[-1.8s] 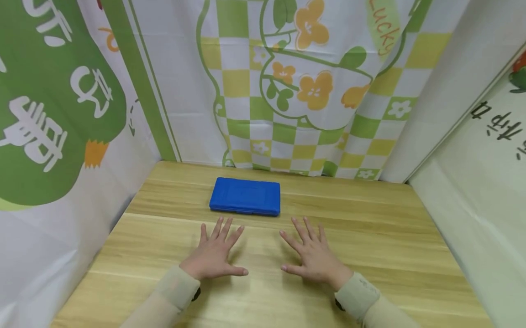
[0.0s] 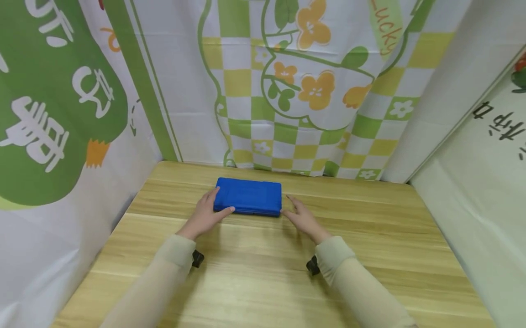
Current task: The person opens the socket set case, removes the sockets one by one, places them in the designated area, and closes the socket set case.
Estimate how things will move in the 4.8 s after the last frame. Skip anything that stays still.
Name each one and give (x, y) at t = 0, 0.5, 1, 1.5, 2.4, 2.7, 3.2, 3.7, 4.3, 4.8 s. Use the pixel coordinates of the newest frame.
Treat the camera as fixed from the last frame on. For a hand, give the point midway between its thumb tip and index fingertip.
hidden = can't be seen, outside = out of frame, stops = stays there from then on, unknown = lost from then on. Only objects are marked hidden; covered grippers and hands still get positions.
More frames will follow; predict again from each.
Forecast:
blue plastic socket set case: (247, 196) (247, 196) (247, 196) (247, 196) (256, 207) (260, 213) (266, 221) (271, 228) (265, 223) (266, 222)
left hand: (230, 196) (219, 188) (215, 190) (219, 194) (225, 207) (230, 214) (234, 223) (239, 230) (235, 221) (249, 219)
right hand: (288, 202) (290, 197) (283, 200) (283, 201) (293, 213) (299, 220) (305, 227) (311, 235) (305, 230) (304, 230)

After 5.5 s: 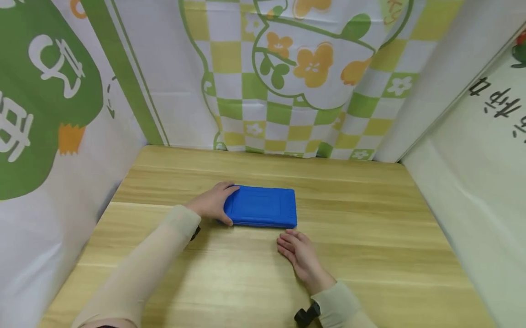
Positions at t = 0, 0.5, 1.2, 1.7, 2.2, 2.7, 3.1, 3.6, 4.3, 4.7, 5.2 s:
right hand: (289, 231) (270, 229) (272, 224) (270, 225) (269, 225) (269, 226) (272, 228) (309, 212) (295, 216) stops

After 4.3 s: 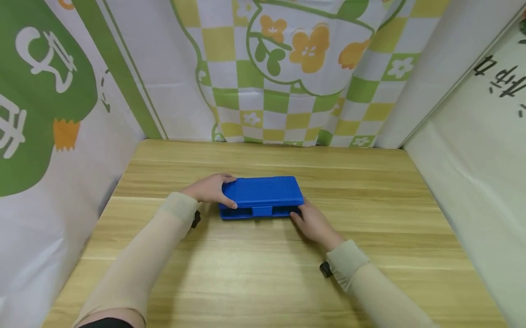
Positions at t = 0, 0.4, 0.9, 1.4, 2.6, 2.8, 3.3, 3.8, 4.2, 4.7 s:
left hand: (241, 190) (241, 192) (232, 196) (234, 196) (236, 199) (236, 199) (235, 199) (235, 201) (234, 201) (234, 208)
right hand: (295, 206) (294, 205) (294, 206) (295, 210) (286, 208) (286, 209) (287, 208) (289, 197) (289, 195) (293, 175)

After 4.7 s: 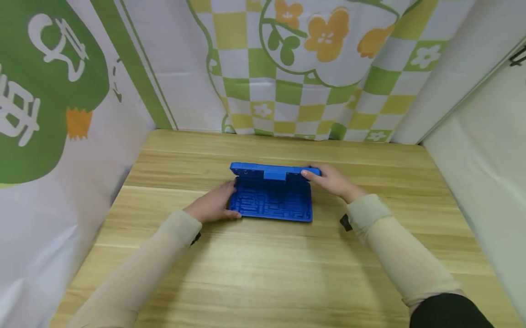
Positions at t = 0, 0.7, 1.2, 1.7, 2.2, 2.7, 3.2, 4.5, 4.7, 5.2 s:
right hand: (304, 170) (317, 144) (316, 151) (312, 157) (308, 163) (306, 167) (305, 171) (306, 176) stops

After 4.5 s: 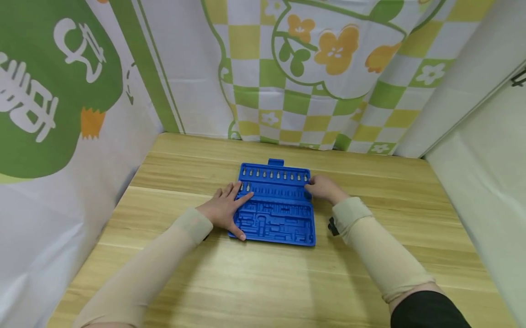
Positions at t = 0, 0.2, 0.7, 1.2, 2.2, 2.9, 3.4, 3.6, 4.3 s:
small silver bit socket: (248, 188) (248, 188) (248, 188) (248, 188) (231, 182) (242, 184) (266, 164) (294, 163) (312, 179)
right hand: (310, 184) (310, 187) (310, 184) (284, 171) (251, 187) (252, 183) (274, 164) (300, 161) (318, 179)

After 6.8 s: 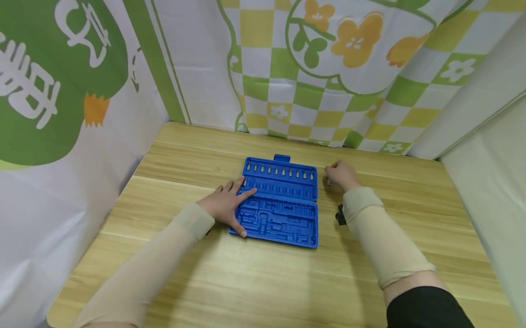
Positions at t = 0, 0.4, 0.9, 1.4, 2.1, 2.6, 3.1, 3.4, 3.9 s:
right hand: (332, 170) (334, 180) (330, 181) (331, 180) (333, 179) (334, 182) (336, 179) (318, 166) (268, 172)

